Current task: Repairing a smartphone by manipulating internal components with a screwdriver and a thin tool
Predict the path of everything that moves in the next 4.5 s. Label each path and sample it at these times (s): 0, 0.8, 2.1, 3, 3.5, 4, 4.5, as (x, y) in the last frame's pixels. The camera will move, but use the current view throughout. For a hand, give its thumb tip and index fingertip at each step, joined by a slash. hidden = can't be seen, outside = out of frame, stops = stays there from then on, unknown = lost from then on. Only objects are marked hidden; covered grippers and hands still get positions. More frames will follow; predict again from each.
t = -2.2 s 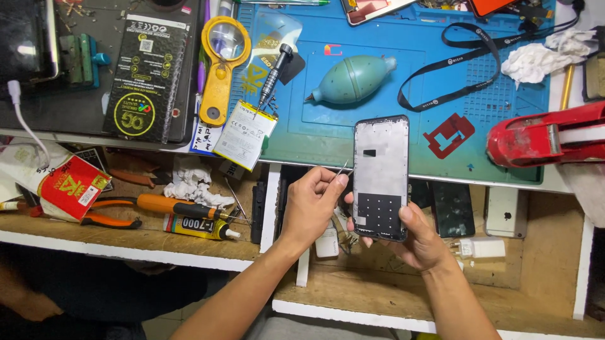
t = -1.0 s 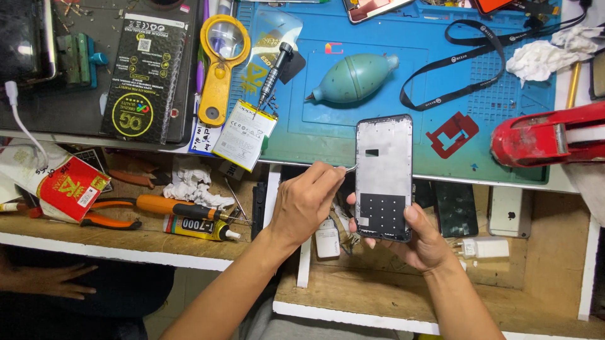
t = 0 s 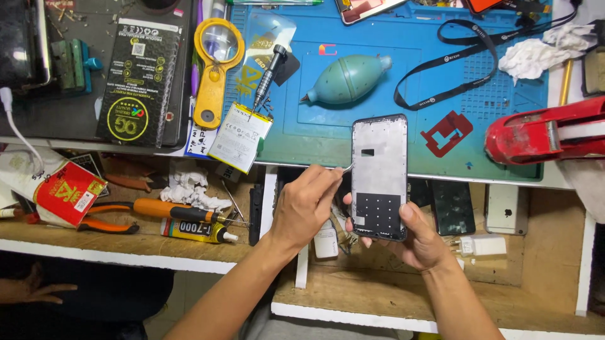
thin metal tweezers: (333, 176) (333, 178) (334, 179) (332, 181) (333, 179) (335, 190) (333, 185)

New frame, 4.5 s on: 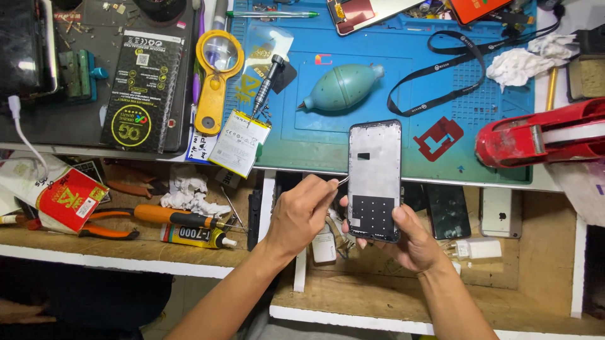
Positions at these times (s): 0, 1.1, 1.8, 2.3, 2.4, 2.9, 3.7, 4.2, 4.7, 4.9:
thin metal tweezers: (330, 188) (330, 193) (332, 167) (333, 171) (334, 166) (332, 175) (332, 171) (333, 171) (321, 163) (326, 168)
left hand: (333, 190)/(337, 195) (332, 197)/(336, 203) (334, 173)/(336, 175) (335, 174)/(336, 179) (336, 172)/(336, 176) (335, 181)/(331, 184) (332, 194)/(334, 180) (337, 170)/(331, 175) (333, 161)/(327, 167) (339, 167)/(329, 172)
right hand: (392, 208)/(355, 198) (389, 209)/(354, 201) (390, 210)/(356, 204) (393, 208)/(357, 204) (392, 206)/(356, 203) (390, 210)/(349, 200) stops

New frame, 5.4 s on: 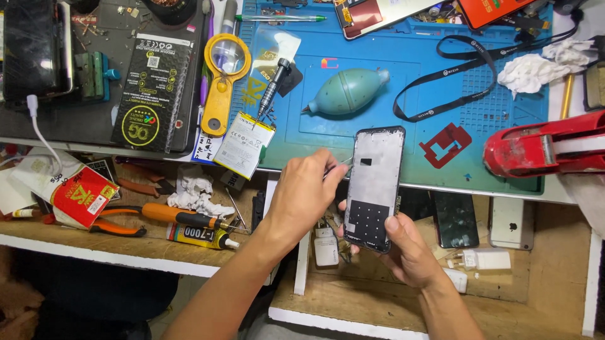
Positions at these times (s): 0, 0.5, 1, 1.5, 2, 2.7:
left hand: (344, 168)/(332, 175) (341, 168)/(331, 178) (342, 167)/(330, 176) (341, 167)/(330, 178) (334, 175)/(321, 167) (339, 176)/(342, 165)

